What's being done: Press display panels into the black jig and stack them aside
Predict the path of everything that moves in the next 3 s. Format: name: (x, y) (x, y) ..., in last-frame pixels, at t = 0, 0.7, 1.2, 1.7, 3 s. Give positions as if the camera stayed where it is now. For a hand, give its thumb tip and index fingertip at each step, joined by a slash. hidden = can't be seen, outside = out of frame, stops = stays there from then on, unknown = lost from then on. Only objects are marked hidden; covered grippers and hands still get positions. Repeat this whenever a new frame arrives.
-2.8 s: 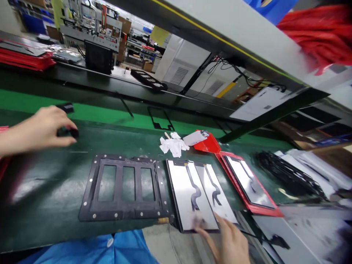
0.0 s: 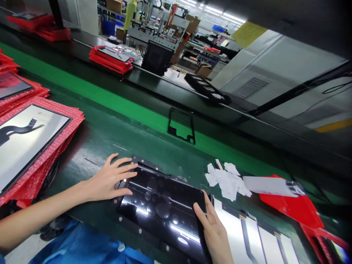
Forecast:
display panel with flex cable: (164, 209) (165, 212) (161, 211) (156, 203) (154, 200)
left hand: (130, 191)/(138, 174) (130, 185)/(141, 174) (127, 195)/(140, 172) (141, 188)/(144, 159) unknown
right hand: (195, 200)/(204, 189) (193, 200)/(206, 193) (191, 206)/(198, 198) (205, 211)/(194, 192) (185, 235)/(190, 206)

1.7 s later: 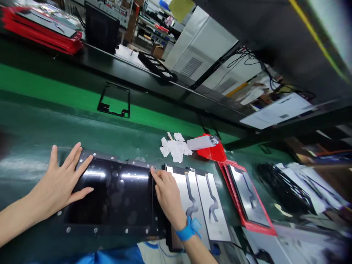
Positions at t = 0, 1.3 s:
right hand: (159, 181)/(150, 167) (145, 208)/(147, 182)

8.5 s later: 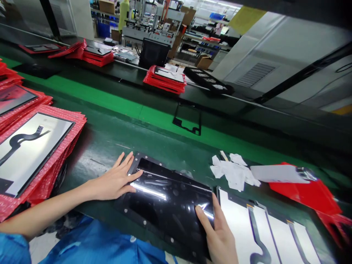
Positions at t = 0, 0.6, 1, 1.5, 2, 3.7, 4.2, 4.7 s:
display panel with flex cable: (171, 205) (163, 199) (164, 201) (160, 199) (165, 207) (109, 86) stops
thin black plastic frame: (188, 118) (188, 118) (188, 118) (188, 118) (188, 118) (150, 100) (171, 105) (169, 209)
left hand: (134, 189)/(144, 171) (140, 193)/(143, 164) (146, 186)/(149, 156) (124, 198)/(136, 172) (131, 197)/(138, 174) (154, 106)/(149, 102) (161, 120)/(155, 115) (130, 217)/(135, 204)
right hand: (198, 203)/(212, 194) (211, 204)/(203, 189) (207, 201)/(197, 182) (199, 249)/(207, 210) (194, 225)/(194, 201) unknown

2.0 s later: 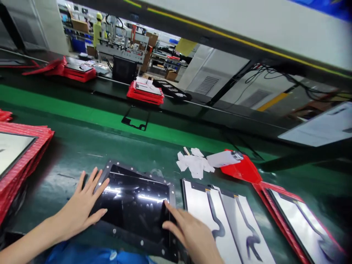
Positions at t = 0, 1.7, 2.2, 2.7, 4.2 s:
display panel with flex cable: (135, 205) (74, 98) stops
display panel with flex cable: (206, 216) (206, 216) (206, 216) hidden (223, 197)
black slotted jig: (134, 208) (134, 208) (134, 208) (134, 208) (100, 158)
thin black plastic frame: (136, 117) (120, 110) (134, 113) (136, 199) (97, 158)
left hand: (103, 205)/(109, 179) (124, 114)/(120, 110) (128, 126)/(124, 122) (102, 226)/(107, 210) (144, 197)/(144, 174)

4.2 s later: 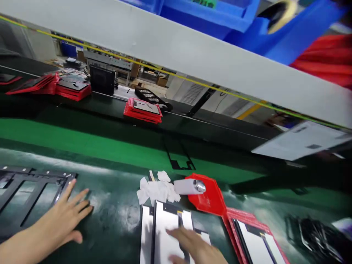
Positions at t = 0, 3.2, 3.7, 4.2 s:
display panel with flex cable: (173, 233) (177, 221) hidden hidden
black slotted jig: (27, 199) (34, 190) stops
thick stack of panels in red bubble wrap: (143, 111) (119, 133) (128, 140) (131, 142)
left hand: (85, 238)/(94, 206) (112, 123)/(113, 126) (116, 123)/(118, 126) (122, 144)/(115, 145)

